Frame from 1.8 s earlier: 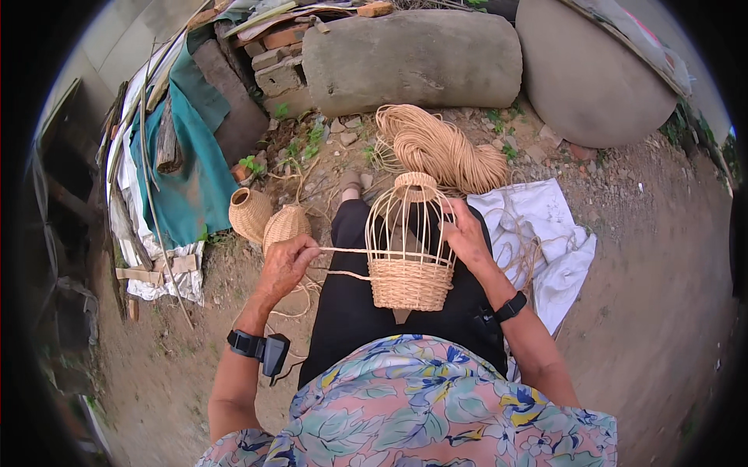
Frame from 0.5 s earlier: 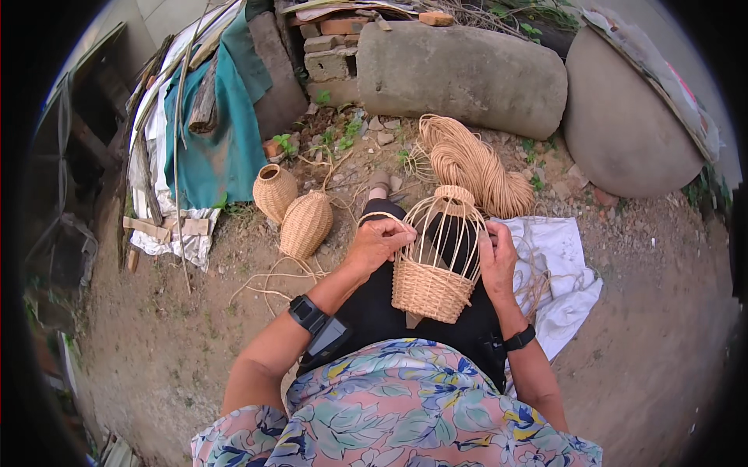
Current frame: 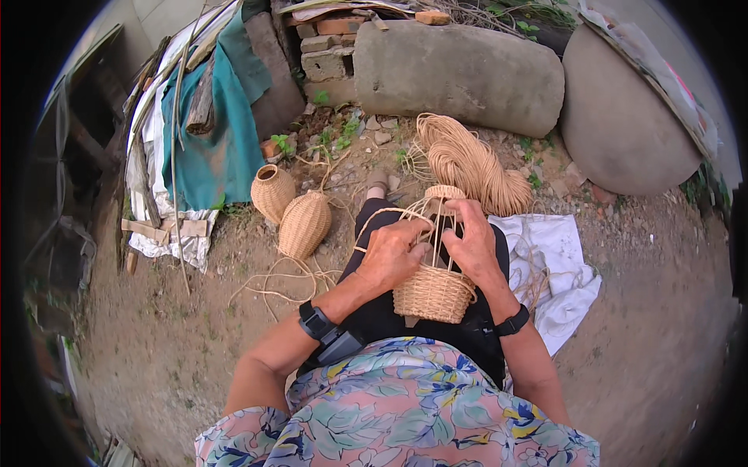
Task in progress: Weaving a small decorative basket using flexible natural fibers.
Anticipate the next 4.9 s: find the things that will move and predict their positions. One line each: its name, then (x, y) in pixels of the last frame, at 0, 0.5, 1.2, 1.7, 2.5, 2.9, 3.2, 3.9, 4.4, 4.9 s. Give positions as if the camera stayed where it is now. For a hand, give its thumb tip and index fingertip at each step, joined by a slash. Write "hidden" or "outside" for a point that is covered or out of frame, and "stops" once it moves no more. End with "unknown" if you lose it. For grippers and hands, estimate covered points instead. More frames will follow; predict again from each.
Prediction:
long tan weaving strand: (397, 211) (397, 205) (401, 206) (416, 210) (375, 211) (339, 225) (369, 192) (382, 205) (392, 223) (407, 196)
left hand: (424, 243)/(429, 227) (410, 259)/(411, 236) (392, 219)/(399, 219) (427, 234)/(432, 229) (354, 214)/(367, 206) (318, 231)/(330, 235) (373, 216)/(380, 215) (373, 236)/(373, 223) (395, 254)/(380, 258) (421, 233)/(420, 220)
right hand: (449, 231)/(451, 207) (455, 235)/(457, 212) (466, 242)/(468, 224) (478, 238)/(483, 220) (460, 236)/(470, 216) (464, 240)/(473, 218) (468, 242)/(473, 223) (472, 245)/(473, 229) (472, 245)/(470, 233) (471, 245)/(469, 236)

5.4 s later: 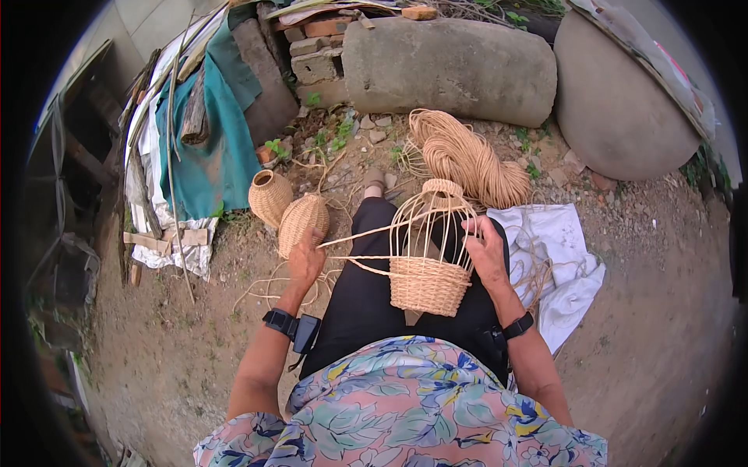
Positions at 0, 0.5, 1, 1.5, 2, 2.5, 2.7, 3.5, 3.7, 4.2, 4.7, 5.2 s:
partly woven basket with open ribs: (432, 251) (437, 251) (433, 253) (437, 256) (434, 258) (439, 253) (435, 253) (428, 254) (418, 256) (434, 253) stops
long tan weaving strand: (333, 243) (276, 326) (305, 298) (379, 218) (383, 213) (403, 201) (407, 208) (419, 201) (403, 204) (375, 227) (390, 201) (321, 230)
left hand: (319, 245)/(317, 234) (184, 322)/(186, 329) (395, 282)/(392, 270) (414, 236)/(415, 236) (422, 221)/(419, 221) (416, 246)/(420, 232) (411, 242)/(422, 231) (403, 246)/(406, 230) (394, 250)/(397, 237) (368, 237)/(375, 241) (428, 235)/(426, 224) (293, 236)/(294, 219)
right hand: (471, 238)/(468, 228) (479, 229)/(488, 219) (444, 218)/(450, 195) (464, 233)/(473, 211) (461, 233)/(470, 214) (461, 232)/(470, 214) (452, 225)/(465, 213) (442, 226)/(452, 203) (437, 224)/(446, 200) (468, 228)/(466, 209) (471, 230)/(469, 216) (473, 230)/(472, 215)

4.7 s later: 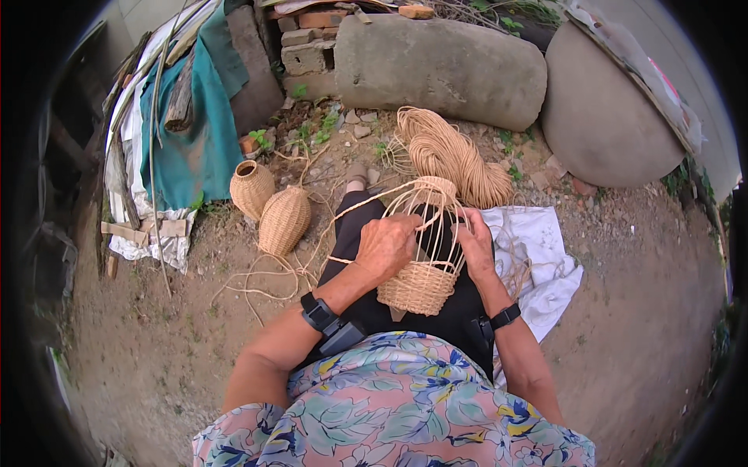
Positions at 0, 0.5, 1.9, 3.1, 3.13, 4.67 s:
partly woven basket with open ribs: (423, 250) (420, 249) (459, 223) (432, 251) (430, 251) (424, 251)
long tan weaving strand: (380, 196) (305, 223) (377, 302) (381, 211) (384, 208) (376, 220)
left hand: (416, 232)/(415, 220) (276, 229)/(277, 212) (393, 282)/(409, 275) (400, 229)/(406, 225) (403, 231)/(408, 228) (370, 230)/(378, 232)
right hand: (458, 228)/(456, 214) (459, 228)/(458, 213) (510, 205)/(512, 194) (472, 226)/(473, 221) (470, 228)/(471, 221) (456, 236)/(464, 204)

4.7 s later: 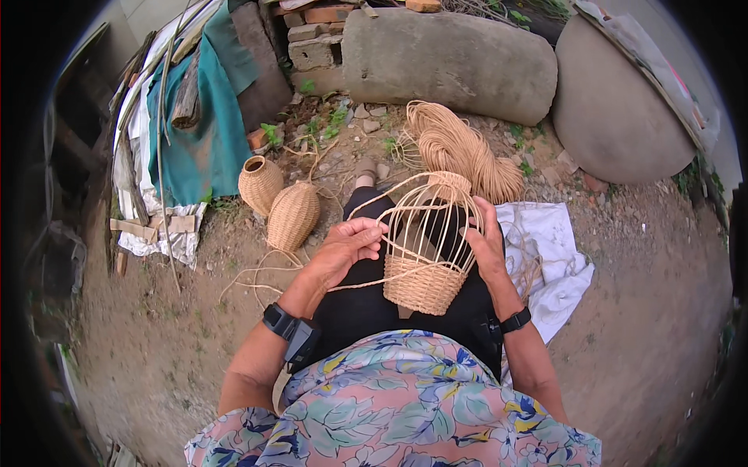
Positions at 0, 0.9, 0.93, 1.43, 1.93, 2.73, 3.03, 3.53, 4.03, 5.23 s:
long tan weaving strand: (383, 216) (353, 229) (345, 229) (379, 192) (404, 203) (416, 198) (419, 194) (370, 232) (263, 212) (378, 193)
left hand: (377, 226)/(386, 228) (346, 237)/(343, 232) (338, 236)/(335, 235) (392, 221)/(399, 227) (416, 216)/(420, 232) (420, 224)/(418, 221) (423, 225)/(428, 217) (357, 239)/(365, 233) (225, 221)/(225, 213) (413, 230)/(412, 228)
right hand: (466, 232)/(473, 199) (467, 231)/(471, 198) (467, 231)/(471, 198) (466, 223)/(466, 199) (455, 236)/(469, 209) (455, 235)/(473, 207) (458, 237)/(474, 208) (456, 238)/(475, 205) (455, 240)/(475, 205) (476, 232)/(488, 211)

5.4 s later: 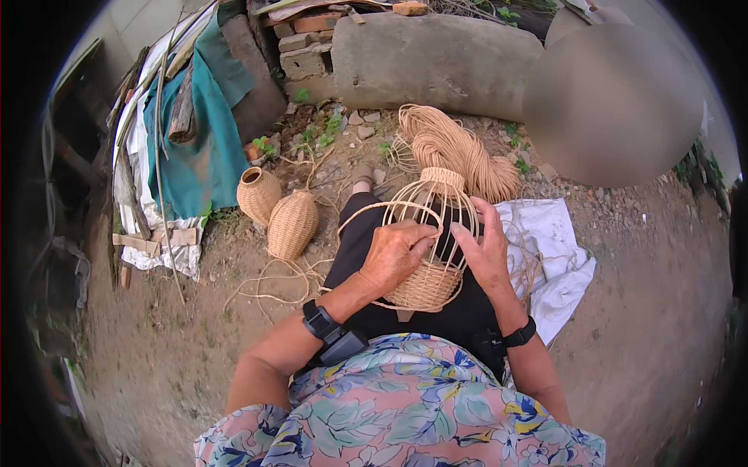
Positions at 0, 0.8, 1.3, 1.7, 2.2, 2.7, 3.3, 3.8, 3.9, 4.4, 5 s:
long tan weaving strand: (392, 204) (386, 200) (375, 240) (340, 213) (300, 203) (369, 175) (398, 188) (371, 175) (377, 168) (406, 220) (412, 226)
left hand: (429, 237)/(429, 229) (417, 240)/(420, 219) (368, 248)/(375, 253) (322, 221)/(329, 232) (250, 231)/(258, 226) (405, 218)/(405, 224) (401, 220)/(404, 215) (408, 228)/(411, 216) (412, 227)/(414, 215) (389, 227)/(393, 230) (410, 236)/(412, 235)
right hand: (458, 227)/(475, 201) (446, 231)/(465, 199) (444, 235)/(466, 202) (447, 231)/(469, 200) (451, 205)/(464, 185) (456, 209)/(463, 195) (459, 213)/(459, 203) (461, 213)/(461, 205) (460, 216)/(460, 208) (471, 221)/(470, 212) (468, 215)/(477, 198)

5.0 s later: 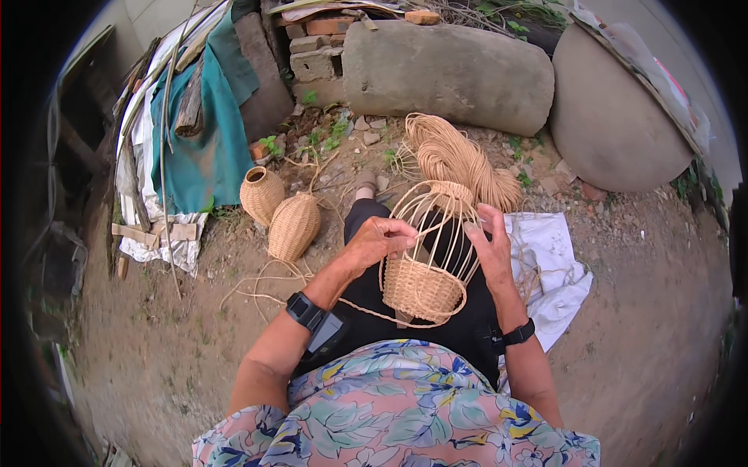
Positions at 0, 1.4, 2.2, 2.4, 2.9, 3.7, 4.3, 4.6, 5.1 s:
long tan weaving strand: (415, 233) (309, 227) (320, 254) (349, 261) (370, 205) (397, 179) (396, 201) (414, 215) (412, 206)
left hand: (414, 243)/(416, 242) (268, 232)/(272, 235) (234, 229)/(233, 230) (341, 264)/(346, 277) (406, 244)/(406, 244) (420, 251)/(422, 229) (394, 218)/(400, 221) (406, 225)/(410, 214) (417, 235)/(421, 224)
right hand: (472, 225)/(481, 208) (452, 233)/(462, 207) (463, 241)/(469, 214) (466, 242)/(472, 213) (463, 240)/(471, 216) (455, 232)/(466, 207) (459, 234)/(468, 211) stops

